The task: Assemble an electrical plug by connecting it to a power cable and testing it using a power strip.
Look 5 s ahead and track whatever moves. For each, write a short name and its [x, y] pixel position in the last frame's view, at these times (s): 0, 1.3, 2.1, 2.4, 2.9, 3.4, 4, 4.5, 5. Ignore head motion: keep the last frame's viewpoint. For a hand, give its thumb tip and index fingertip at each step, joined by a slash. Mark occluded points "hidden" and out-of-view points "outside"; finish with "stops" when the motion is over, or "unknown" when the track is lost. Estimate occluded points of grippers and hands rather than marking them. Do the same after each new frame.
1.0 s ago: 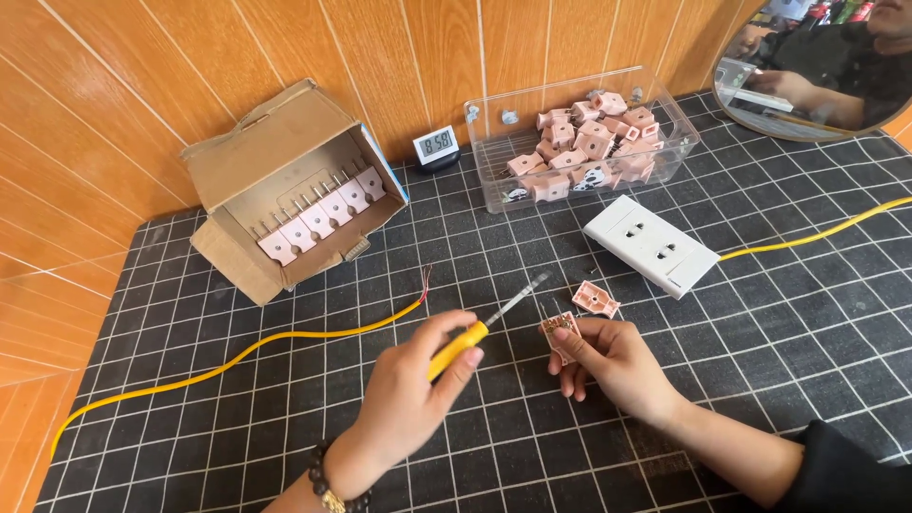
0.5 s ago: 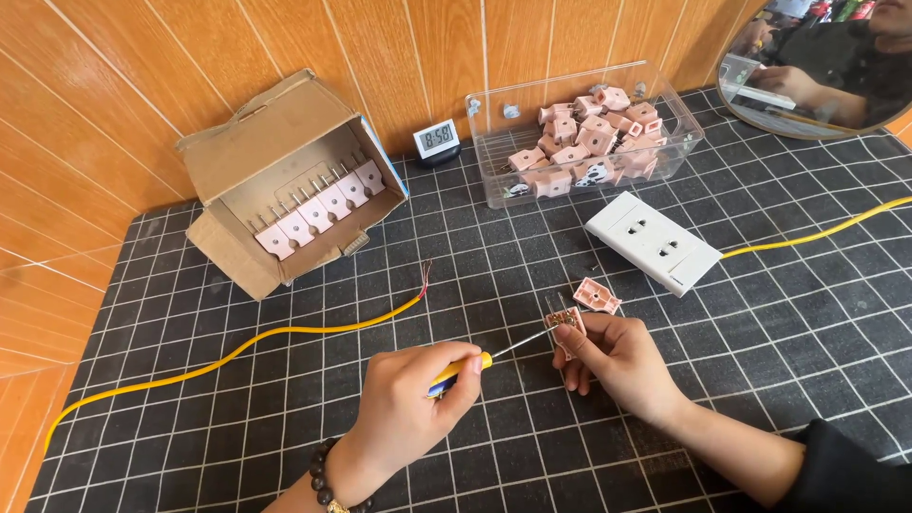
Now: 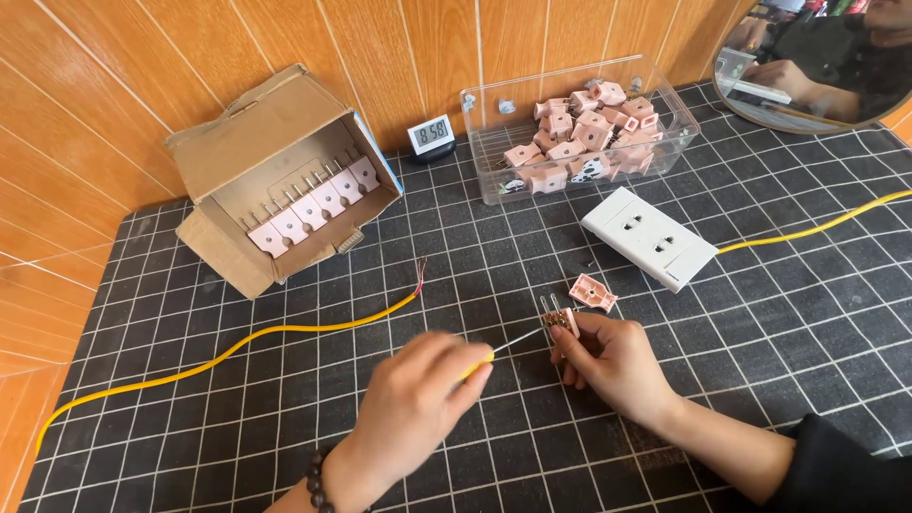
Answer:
yellow and blue screwdriver: [489, 355] [488, 350] [473, 331] stops
pink plug body with metal prongs: [561, 325] [561, 323] [608, 274] [609, 276] [568, 317] [546, 347] [543, 340] [534, 357] [534, 364]
pink plug cover half: [593, 294] [593, 294] [593, 294] [585, 288] [528, 333] [529, 372] [525, 379] [520, 368] [524, 368]
left hand: [487, 364]/[485, 355] [493, 366]/[483, 341] [471, 338]/[472, 328] [470, 338]/[471, 328] [514, 381]/[519, 341] [523, 401]/[531, 376] [529, 400]/[522, 370] stops
right hand: [555, 332]/[559, 360] [555, 330]/[563, 360] [606, 272]/[587, 279] [607, 269]/[587, 281] [572, 313]/[534, 323] [548, 338]/[519, 362] [539, 345]/[514, 342] [543, 350]/[505, 345] [542, 361]/[508, 373]

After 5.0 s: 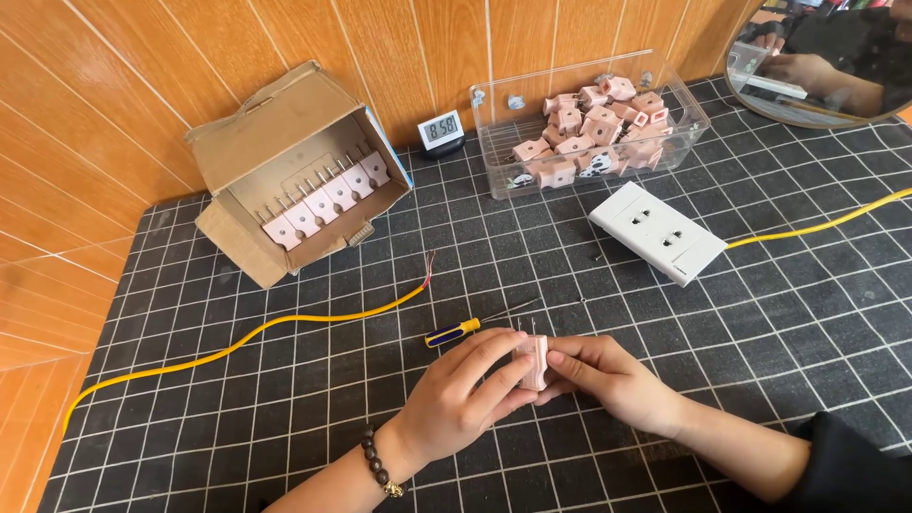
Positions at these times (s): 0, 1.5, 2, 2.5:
yellow and blue screwdriver: [477, 323] [464, 304] stops
pink plug body with metal prongs: [542, 359] [553, 327] [566, 316] [556, 328]
pink plug cover half: [532, 362] [551, 329] [566, 321] [556, 333]
left hand: [538, 390]/[531, 359] [502, 357]/[506, 326] [507, 376]/[511, 359] [494, 376]/[504, 350]
right hand: [550, 356]/[515, 368] [560, 340]/[532, 316] [568, 322]/[551, 313] [556, 340]/[541, 330]

